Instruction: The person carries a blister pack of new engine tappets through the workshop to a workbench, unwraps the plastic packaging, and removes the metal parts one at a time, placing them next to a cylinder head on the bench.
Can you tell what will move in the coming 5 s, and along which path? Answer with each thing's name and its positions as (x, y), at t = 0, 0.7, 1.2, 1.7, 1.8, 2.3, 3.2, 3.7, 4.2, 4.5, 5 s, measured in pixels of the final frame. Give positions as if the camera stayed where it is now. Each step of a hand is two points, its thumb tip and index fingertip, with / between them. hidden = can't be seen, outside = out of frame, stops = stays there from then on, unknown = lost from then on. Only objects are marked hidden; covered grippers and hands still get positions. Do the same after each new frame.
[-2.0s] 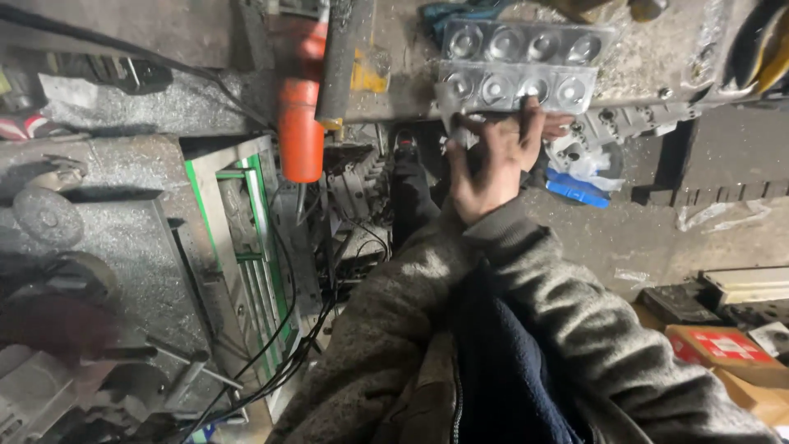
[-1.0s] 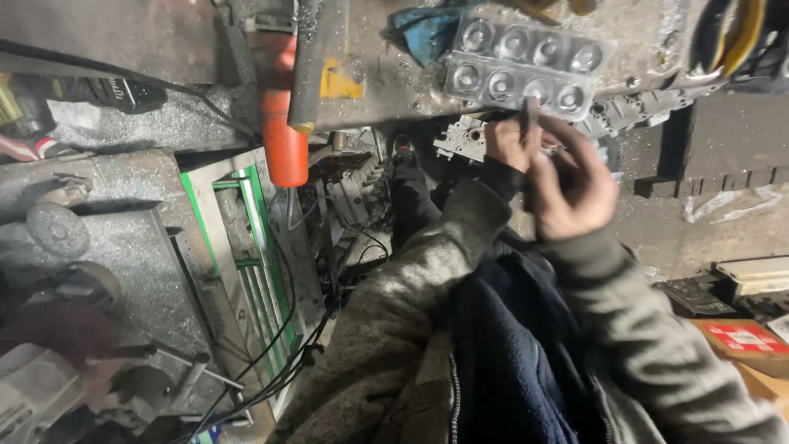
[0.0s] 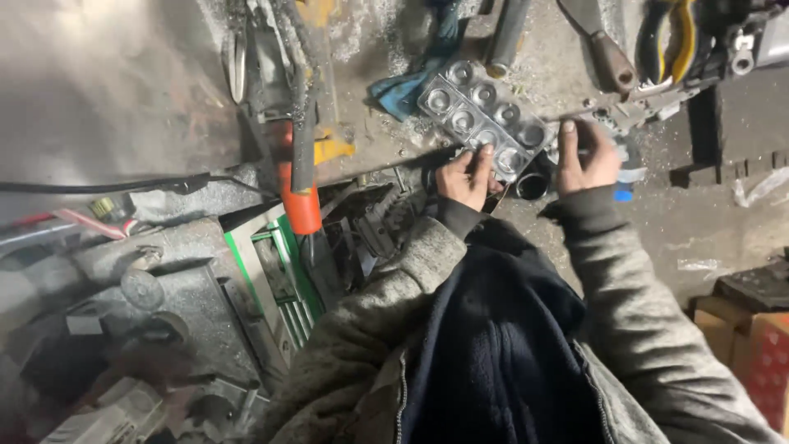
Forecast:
clear plastic blister pack of tappets: (483, 118) (705, 277) outside outside outside hidden hidden hidden hidden outside outside
left hand: (493, 152)/(497, 169) (728, 358)/(763, 327) outside outside outside unknown
right hand: (572, 124)/(567, 125) (726, 263)/(697, 252) outside outside outside unknown

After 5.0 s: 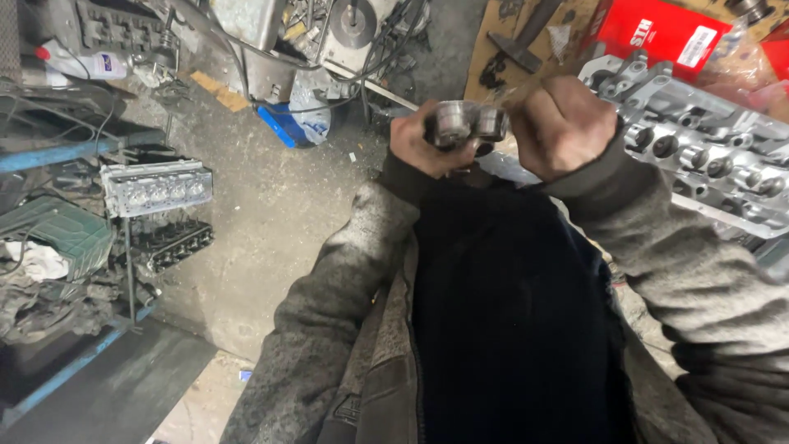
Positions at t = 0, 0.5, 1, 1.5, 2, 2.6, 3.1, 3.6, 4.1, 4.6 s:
clear plastic blister pack of tappets: (469, 123) (490, 157) (468, 129) (467, 132) (484, 142) (498, 142) (498, 141) (500, 139) (463, 106) (444, 100)
left hand: (477, 143)/(453, 117) (487, 157)/(486, 149) (478, 155)/(497, 152) (473, 168)/(497, 161) (491, 193)/(499, 160) (504, 181)/(509, 151) (502, 174)/(503, 150) (486, 149)/(491, 135) (459, 124)/(454, 91) (447, 119)/(438, 78)
right hand: (522, 108)/(535, 121) (547, 149)/(557, 152) (516, 159)/(527, 173) (517, 163)/(515, 192) (518, 157)/(516, 188) (539, 151)/(530, 184) (537, 151)/(526, 178) (526, 167)/(549, 125) (470, 122)/(481, 88) (455, 112)/(464, 85)

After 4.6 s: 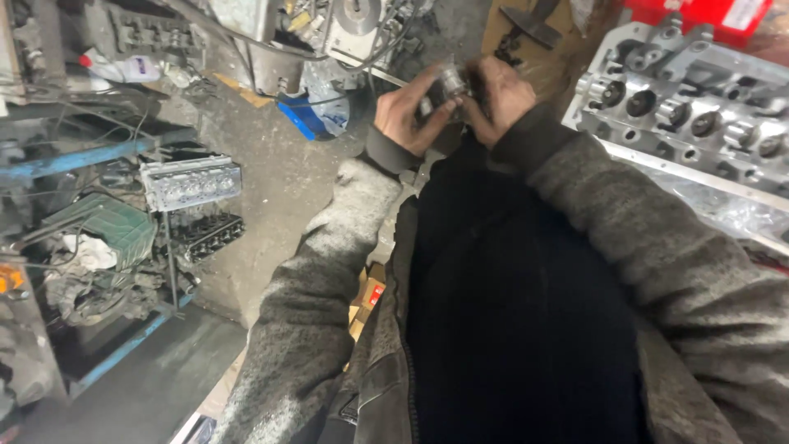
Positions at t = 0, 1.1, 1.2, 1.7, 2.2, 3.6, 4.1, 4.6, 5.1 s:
clear plastic blister pack of tappets: (449, 88) (454, 67) (455, 72) (510, 130) (510, 160) (485, 150) (483, 177) (481, 151) (466, 114)
left hand: (452, 107)/(441, 65) (454, 83)/(440, 48) (457, 85)/(446, 53) (491, 148)/(487, 99) (493, 168)/(492, 134) (452, 149)/(457, 131) (467, 181)/(466, 171) (465, 159)/(465, 149) (454, 127)/(475, 118)
right hand: (461, 99)/(470, 70) (465, 81)/(476, 61) (469, 84)/(480, 64) (504, 154)/(536, 122) (512, 179)/(537, 145) (493, 183)/(492, 136) (501, 216)/(511, 198) (496, 188)/(507, 170) (490, 134)/(482, 98)

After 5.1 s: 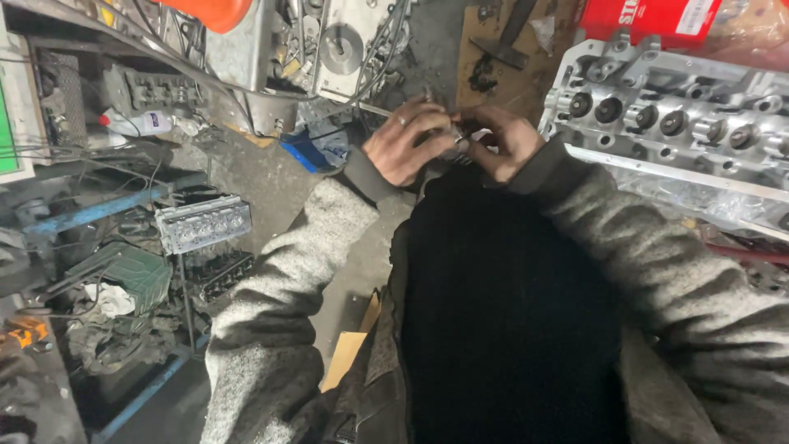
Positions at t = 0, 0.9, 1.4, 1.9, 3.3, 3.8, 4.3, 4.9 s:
clear plastic blister pack of tappets: (444, 133) (435, 130) (434, 133) (443, 136) (473, 133) (445, 120) (421, 103) (466, 131)
round metal tappet: hidden hidden (451, 138) (533, 128) (576, 105) stops
left hand: (435, 146)/(452, 136) (434, 151)/(445, 135) (427, 150)/(443, 138) (411, 128)/(425, 106) (469, 161)/(477, 109) (465, 145)/(417, 83) (399, 109)/(380, 78) (420, 112)/(417, 71)
right hand: (469, 150)/(457, 117) (460, 145)/(455, 122) (456, 147)/(454, 123) (551, 151)/(541, 111) (588, 114)/(595, 101) (572, 116)/(593, 96) (574, 112)/(593, 95) (582, 113)/(591, 90)

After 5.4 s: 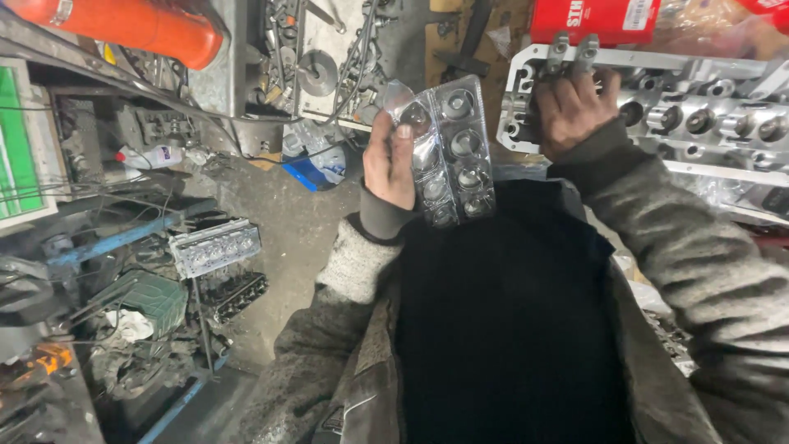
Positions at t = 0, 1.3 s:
clear plastic blister pack of tappets: (444, 150) (436, 128)
left hand: (403, 125)/(407, 100) (358, 145)/(353, 108)
right hand: (552, 115)/(550, 94) (508, 178)/(540, 134)

